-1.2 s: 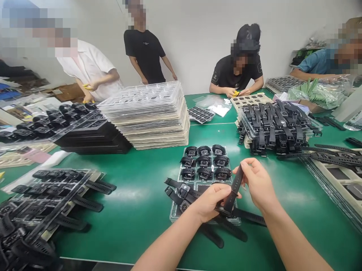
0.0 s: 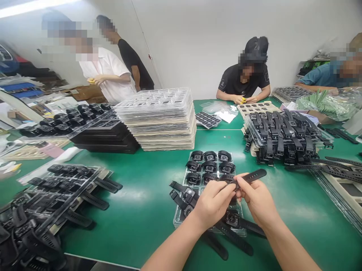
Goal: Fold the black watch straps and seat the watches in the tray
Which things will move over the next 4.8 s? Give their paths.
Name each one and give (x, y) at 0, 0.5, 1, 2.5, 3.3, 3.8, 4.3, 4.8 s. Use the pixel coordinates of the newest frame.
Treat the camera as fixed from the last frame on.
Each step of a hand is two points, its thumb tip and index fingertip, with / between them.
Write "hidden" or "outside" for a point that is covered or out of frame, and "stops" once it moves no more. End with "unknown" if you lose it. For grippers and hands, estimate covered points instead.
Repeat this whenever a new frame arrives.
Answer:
black smartwatch with strap: (233, 193) (221, 190) (227, 193) (237, 194) (233, 194) (231, 194) (229, 194) (233, 193)
left hand: (230, 194)/(238, 186) (227, 186)/(232, 184) (225, 185)/(225, 179) (233, 195)/(234, 186) (231, 193)/(232, 181) (230, 191)/(230, 181) (229, 191)/(229, 180) (223, 189)/(233, 185)
right hand: (238, 177)/(234, 181) (229, 191)/(222, 175) (223, 199)/(219, 188) (246, 183)/(237, 185) (236, 185)/(230, 182) (236, 187)/(229, 187) (235, 187)/(226, 180) (229, 188)/(226, 179)

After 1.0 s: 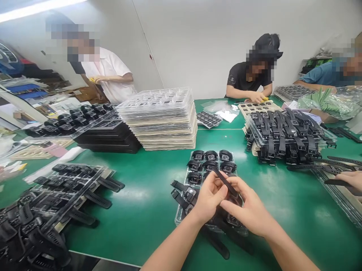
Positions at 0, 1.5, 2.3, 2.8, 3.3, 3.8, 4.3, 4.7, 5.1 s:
black smartwatch with strap: (228, 193) (238, 193) (234, 193) (232, 193) (231, 193) (234, 193) (227, 193) (210, 198) hidden
left hand: (227, 185)/(226, 178) (234, 194)/(235, 186) (232, 192)/(233, 181) (231, 191)/(232, 180) (230, 190)/(230, 180) (224, 188)/(234, 185) (211, 183)/(219, 181) (172, 166)/(180, 165) (172, 167)/(179, 167)
right hand: (224, 199)/(220, 187) (247, 182)/(238, 185) (237, 185)/(231, 181) (237, 187)/(230, 186) (237, 186)/(227, 179) (230, 188)/(227, 179) (232, 182)/(234, 180) (207, 194)/(203, 195) (198, 191)/(197, 194)

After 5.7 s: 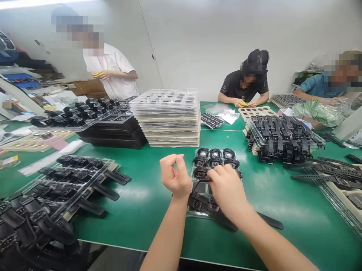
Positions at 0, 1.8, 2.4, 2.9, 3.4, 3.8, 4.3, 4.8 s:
black smartwatch with strap: hidden (232, 174) (237, 185) (239, 184) (239, 188) (237, 186) (237, 186) (238, 201)
left hand: (178, 157)/(184, 157) (237, 179)/(237, 174) (233, 170)/(228, 162) (241, 182)/(242, 175) (234, 170)/(236, 169) (237, 173)/(241, 169) (241, 178)/(247, 173) (245, 180)/(246, 185)
right hand: (214, 178)/(211, 181) (236, 176)/(237, 160) (247, 163)/(244, 155) (239, 170)/(239, 170) (255, 167)/(237, 164) (244, 168)/(241, 175) (242, 168)/(239, 164) (245, 173)/(242, 177)

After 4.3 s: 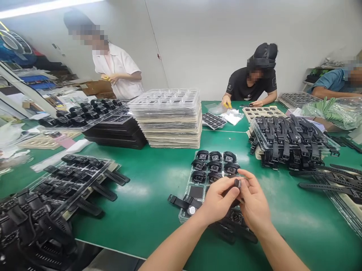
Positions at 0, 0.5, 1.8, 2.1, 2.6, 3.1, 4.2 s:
black smartwatch with strap: (236, 194) (236, 212) (238, 213) (239, 212) (237, 194) (229, 192) (236, 193)
left hand: (239, 188)/(246, 182) (244, 192)/(245, 195) (243, 190)/(253, 199) (240, 190)/(246, 190) (232, 190)/(240, 184) (226, 179)/(227, 177) (236, 190)/(236, 182)
right hand: (241, 178)/(238, 172) (244, 183)/(242, 186) (248, 173)/(249, 161) (243, 176)/(244, 165) (242, 175)/(241, 186) (230, 189)/(227, 173) (242, 186)/(245, 166)

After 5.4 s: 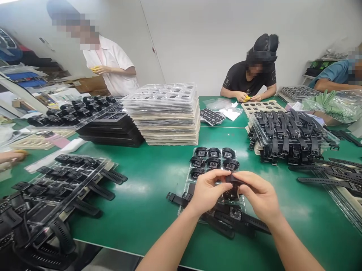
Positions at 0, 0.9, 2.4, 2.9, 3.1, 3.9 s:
black smartwatch with strap: (231, 189) (231, 189) (243, 191) (233, 179) (194, 191) (192, 191)
left hand: (232, 186)/(231, 176) (235, 189)/(235, 178) (231, 185)/(236, 184) (179, 163)/(187, 164) (160, 162)/(167, 162) (184, 161)/(190, 161)
right hand: (238, 184)/(232, 179) (238, 183)/(233, 176) (233, 179)/(236, 178) (231, 173)/(229, 169) (199, 183)/(194, 181) (214, 226)/(208, 228)

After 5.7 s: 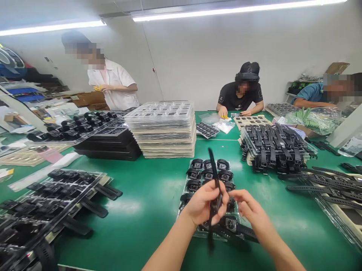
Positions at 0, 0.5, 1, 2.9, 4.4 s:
black smartwatch with strap: (215, 202) (249, 189) (228, 196) (226, 202) (217, 201)
left hand: (224, 193)/(227, 194) (220, 183)/(224, 179) (225, 179)/(220, 174) (222, 178)/(223, 178) (223, 179)/(223, 178)
right hand: (240, 197)/(233, 196) (267, 173)/(262, 175) (241, 175)/(233, 180) unknown

